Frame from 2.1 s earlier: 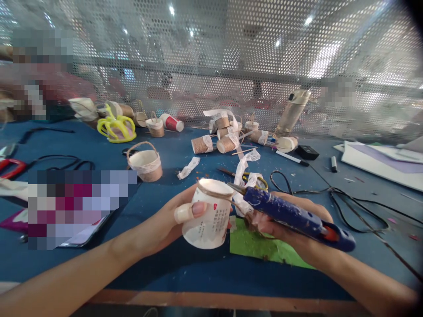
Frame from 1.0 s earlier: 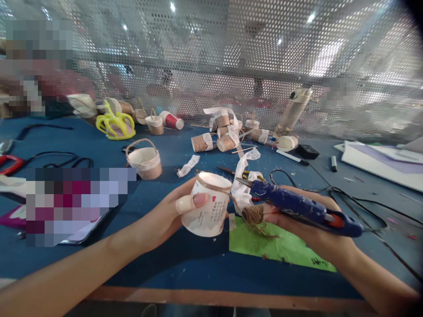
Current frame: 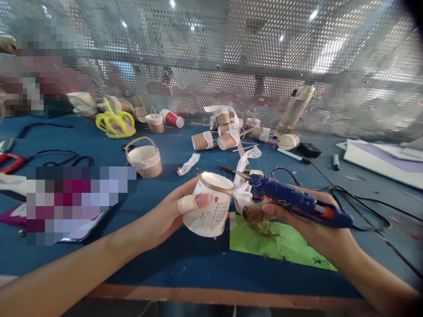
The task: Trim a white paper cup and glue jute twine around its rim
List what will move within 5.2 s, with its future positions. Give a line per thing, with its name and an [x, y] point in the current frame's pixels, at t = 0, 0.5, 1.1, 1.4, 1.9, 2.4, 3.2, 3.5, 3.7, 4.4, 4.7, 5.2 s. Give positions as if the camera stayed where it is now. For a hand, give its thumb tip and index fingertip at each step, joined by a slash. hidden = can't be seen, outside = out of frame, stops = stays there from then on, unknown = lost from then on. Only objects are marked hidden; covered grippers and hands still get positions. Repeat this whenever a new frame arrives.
white paper cup with twine rim: [209, 205] [208, 205] [208, 207] [208, 209] [211, 212] [213, 207] [212, 206] [210, 209] [210, 210] [211, 212] [215, 211] [217, 206]
blue hot glue gun: [295, 200] [293, 202] [301, 224] [303, 228] [308, 235] [305, 244] [303, 246] [304, 241] [306, 242] [308, 209] [296, 205] [273, 190]
jute twine spool: [254, 213] [254, 213] [254, 213] [254, 213] [254, 213] [254, 213] [254, 213] [254, 213] [254, 213] [254, 213] [254, 213] [306, 202]
left hand: [209, 196]/[225, 186] [209, 196]/[225, 186] [203, 196]/[225, 191] [202, 197]/[227, 192] [209, 207]/[225, 192] [215, 212]/[224, 189] [221, 215]/[222, 192] [211, 215]/[221, 189] [210, 215]/[223, 195] [207, 209]/[224, 193] [219, 209]/[230, 192] [221, 201]/[227, 187]
right hand: [263, 212]/[265, 205] [262, 213]/[268, 215] [270, 232]/[272, 230] [271, 231]/[279, 233] [271, 226]/[294, 235] [276, 228]/[299, 237] [277, 228]/[298, 239] [273, 226]/[301, 235] [273, 229]/[301, 238] [277, 208]/[289, 219] [261, 210]/[264, 218] [239, 211]/[250, 209]

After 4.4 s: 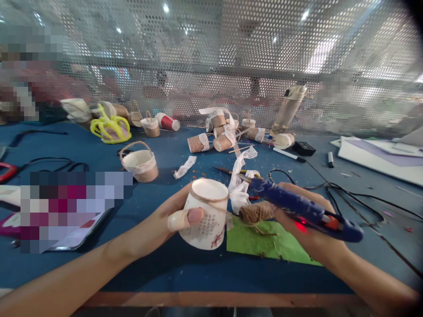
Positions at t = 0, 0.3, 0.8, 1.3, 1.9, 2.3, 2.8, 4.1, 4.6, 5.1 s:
white paper cup with twine rim: [205, 214] [210, 214] [212, 208] [211, 208] [214, 213] [215, 216] [215, 218] [180, 227] [191, 222] [200, 219]
blue hot glue gun: [301, 208] [289, 204] [266, 190] [277, 191] [273, 189] [271, 189] [269, 189] [276, 189] [267, 188] [316, 203]
jute twine spool: [257, 212] [257, 212] [297, 201] hidden hidden hidden hidden [239, 190] [235, 181] [261, 186]
left hand: [200, 211]/[219, 195] [212, 212]/[224, 194] [215, 203]/[221, 188] [217, 206]/[221, 190] [219, 214]/[226, 195] [219, 219]/[226, 199] [225, 222]/[230, 196] [150, 220]/[211, 210] unknown
right hand: [271, 208]/[283, 218] [255, 211]/[258, 218] [233, 213]/[245, 210] [240, 203]/[254, 211] [240, 203]/[254, 209] [239, 203]/[254, 209] [238, 207]/[253, 211] [246, 204]/[254, 201] [244, 201]/[247, 199] [264, 208]/[274, 206]

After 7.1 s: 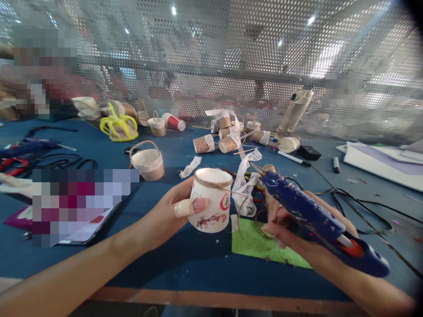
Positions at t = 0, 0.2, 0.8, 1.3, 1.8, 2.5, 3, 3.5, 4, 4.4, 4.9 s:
blue hot glue gun: [311, 222] [319, 237] [312, 239] [306, 251] [305, 246] [303, 258] [292, 248] [293, 245] [290, 243] [291, 238] [289, 232]
left hand: [209, 201]/[225, 183] [205, 196]/[225, 180] [207, 209]/[223, 186] [216, 211]/[222, 182] [212, 212]/[218, 180] [221, 215]/[218, 184] [220, 215]/[222, 186] [212, 217]/[217, 189] [217, 216]/[220, 192] [218, 213]/[221, 191] [215, 214]/[221, 190]

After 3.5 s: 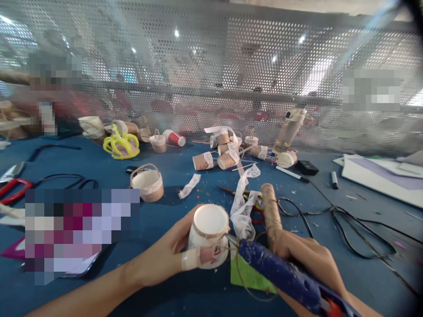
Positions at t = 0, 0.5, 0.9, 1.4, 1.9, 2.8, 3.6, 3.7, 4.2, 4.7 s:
white paper cup with twine rim: [209, 235] [210, 233] [210, 232] [210, 234] [215, 241] [221, 234] [223, 242] [223, 243] [226, 247] [227, 252]
blue hot glue gun: [293, 281] [290, 278] [291, 273] [289, 266] [296, 209] [289, 244] [288, 249] [287, 246] [284, 245] [283, 245]
left hand: [211, 252]/[216, 215] [215, 252]/[220, 219] [217, 248]/[220, 218] [213, 249]/[221, 217] [216, 254]/[227, 228] [231, 250]/[225, 214] [230, 259]/[228, 217] [230, 260]/[227, 217] [234, 267]/[232, 221] [234, 275]/[236, 227]
right hand: [277, 258]/[294, 271] [272, 260]/[289, 272] [271, 266]/[289, 269] [270, 267]/[290, 266] [273, 214]/[280, 231] [253, 258]/[259, 244] [256, 254]/[261, 248] stops

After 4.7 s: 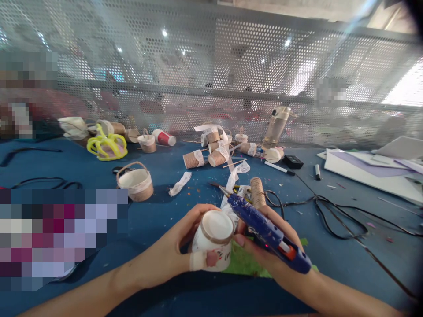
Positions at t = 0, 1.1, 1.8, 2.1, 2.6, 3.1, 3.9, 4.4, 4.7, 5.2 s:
white paper cup with twine rim: [213, 240] [215, 248] [214, 252] [210, 251] [212, 241] [207, 221] [201, 227] [204, 223] [204, 220] [204, 224]
blue hot glue gun: [266, 230] [263, 228] [261, 231] [259, 234] [270, 226] [280, 231] [276, 239] [275, 245] stops
left hand: [219, 260]/[222, 217] [225, 259]/[229, 224] [224, 260]/[229, 227] [221, 263]/[227, 229] [215, 245]/[223, 213] [205, 223]/[219, 205] [197, 221]/[217, 212] [203, 222]/[214, 205] [205, 222]/[213, 203] [204, 225]/[215, 209]
right hand: [239, 242]/[245, 232] [236, 239]/[243, 232] [237, 242]/[244, 232] [234, 243]/[241, 233] [242, 235]/[248, 227] [257, 232]/[269, 239] [257, 240]/[269, 240] [257, 235]/[269, 243] [255, 236]/[270, 243] [257, 241]/[273, 243]

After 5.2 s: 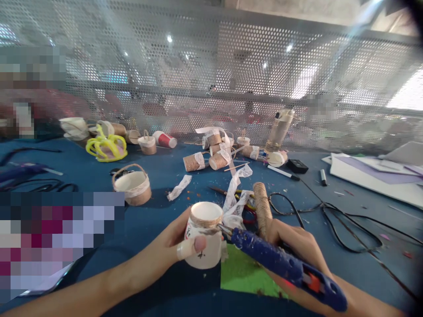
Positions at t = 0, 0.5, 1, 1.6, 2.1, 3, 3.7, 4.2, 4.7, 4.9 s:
white paper cup with twine rim: [204, 235] [201, 236] [207, 238] [218, 244] [218, 245] [220, 254] [221, 258] stops
blue hot glue gun: [282, 263] [283, 256] [289, 227] [284, 241] [288, 244] [282, 235] [284, 237] [294, 249] [284, 236] [281, 234]
left hand: [204, 237]/[216, 218] [201, 235]/[214, 217] [209, 238]/[219, 220] [225, 247]/[229, 223] [224, 247]/[226, 219] [225, 258]/[220, 219] [223, 263]/[221, 221] [224, 262]/[222, 221] [224, 267]/[222, 222] [224, 268]/[223, 223]
right hand: [262, 255]/[280, 259] [264, 258]/[281, 260] [256, 232]/[263, 228] [246, 251]/[256, 240] [249, 250]/[259, 244] [246, 244]/[256, 240] [249, 246]/[260, 242] [254, 249]/[266, 248] [249, 248]/[259, 242] [247, 248]/[257, 242]

